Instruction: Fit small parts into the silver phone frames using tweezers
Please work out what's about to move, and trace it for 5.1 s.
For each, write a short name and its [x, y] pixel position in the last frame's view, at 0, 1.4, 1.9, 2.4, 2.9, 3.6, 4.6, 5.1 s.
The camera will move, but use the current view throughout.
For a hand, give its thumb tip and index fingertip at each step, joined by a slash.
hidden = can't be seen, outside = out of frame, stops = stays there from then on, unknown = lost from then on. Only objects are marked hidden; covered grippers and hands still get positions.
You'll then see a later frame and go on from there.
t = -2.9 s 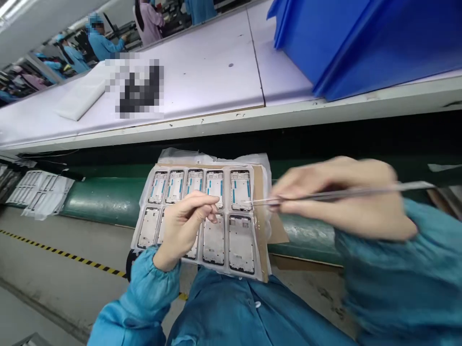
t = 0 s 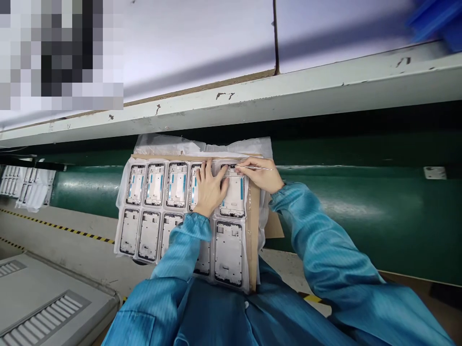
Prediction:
metal tweezers: [253, 167] [247, 248] [189, 262] [144, 223] [147, 216] [124, 214] outside outside
silver phone frame: [129, 232] [129, 232] [129, 232] [135, 231] [138, 227] [126, 238] [131, 236] [131, 236]
black parts tray: [71, 43] [71, 43] [71, 43] [71, 43] [71, 43] [81, 67] [107, 74] [107, 74]
clear plastic tray of phone frames: [185, 214] [179, 221] [181, 209] [184, 205] stops
left hand: [226, 179]/[226, 166] [111, 166]/[116, 157] [69, 66]/[75, 70] [73, 61]/[80, 55] [67, 60]/[69, 66] [59, 91]/[60, 75] outside outside
right hand: [235, 167]/[238, 171] [217, 241]/[225, 238] [172, 249]/[183, 247] [140, 222]/[141, 214] [141, 217]/[146, 204] [121, 217]/[123, 223] outside outside

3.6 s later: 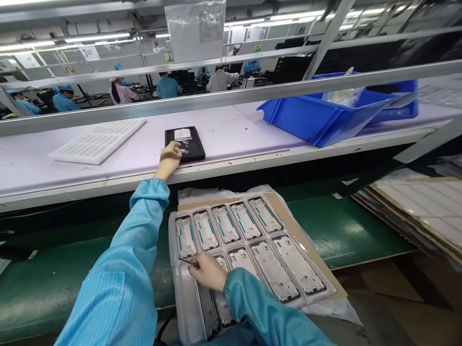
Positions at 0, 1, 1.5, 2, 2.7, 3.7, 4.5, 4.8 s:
metal tweezers: [193, 263] [211, 260] [202, 274] [201, 267] [213, 272] [223, 277] [211, 261] [210, 264]
tiny clear part: hidden [157, 260] [150, 280] [151, 275] [163, 276] [173, 281] [198, 266] [196, 267]
left hand: [178, 153]/[182, 146] [156, 263]/[150, 256] [155, 283]/[131, 269] [158, 281]/[131, 266] [163, 279]/[145, 263] [170, 287]/[155, 270] [191, 285]/[182, 267] [194, 288]/[189, 270]
right hand: [191, 269]/[194, 278] [201, 268]/[192, 263] [191, 283]/[177, 275] [188, 279]/[174, 276] [195, 282]/[188, 280] [201, 289]/[196, 285] [199, 265]/[205, 270] [199, 267]/[204, 273]

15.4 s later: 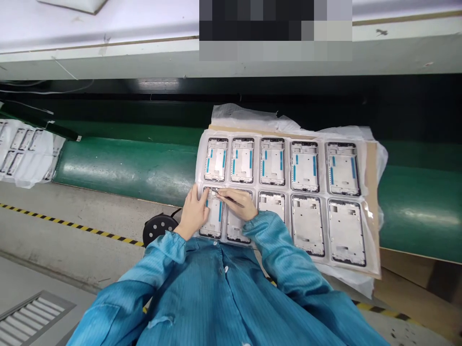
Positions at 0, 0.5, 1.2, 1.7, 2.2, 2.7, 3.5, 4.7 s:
metal tweezers: [230, 200] [231, 196] [232, 196] [232, 196] [231, 197] [232, 194] [297, 197] hidden
right hand: [218, 198]/[215, 198] [219, 196]/[217, 197] [219, 197]/[218, 197] [219, 197]/[218, 197] [219, 196]/[218, 197] [218, 194]/[218, 194] [274, 193]/[277, 193] unknown

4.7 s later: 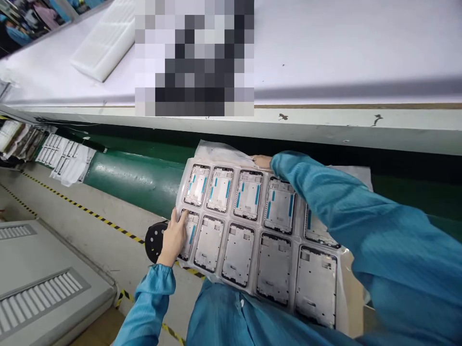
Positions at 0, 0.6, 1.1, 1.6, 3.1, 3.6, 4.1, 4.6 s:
metal tweezers: hidden hidden hidden [244, 182] hidden hidden outside hidden
silver phone frame: [209, 244] [209, 244] [212, 242] [206, 233] [216, 233] [214, 235] [209, 253] [209, 253]
clear plastic tray of phone frames: [245, 222] [245, 220] [245, 217] [246, 219] [248, 216] [249, 215] [249, 236] [249, 236]
left hand: [179, 227]/[186, 212] [180, 229]/[186, 213] [204, 241]/[203, 223] [204, 244]/[196, 222] [205, 65]/[204, 64] [179, 19]/[174, 16] outside/[132, 317] outside

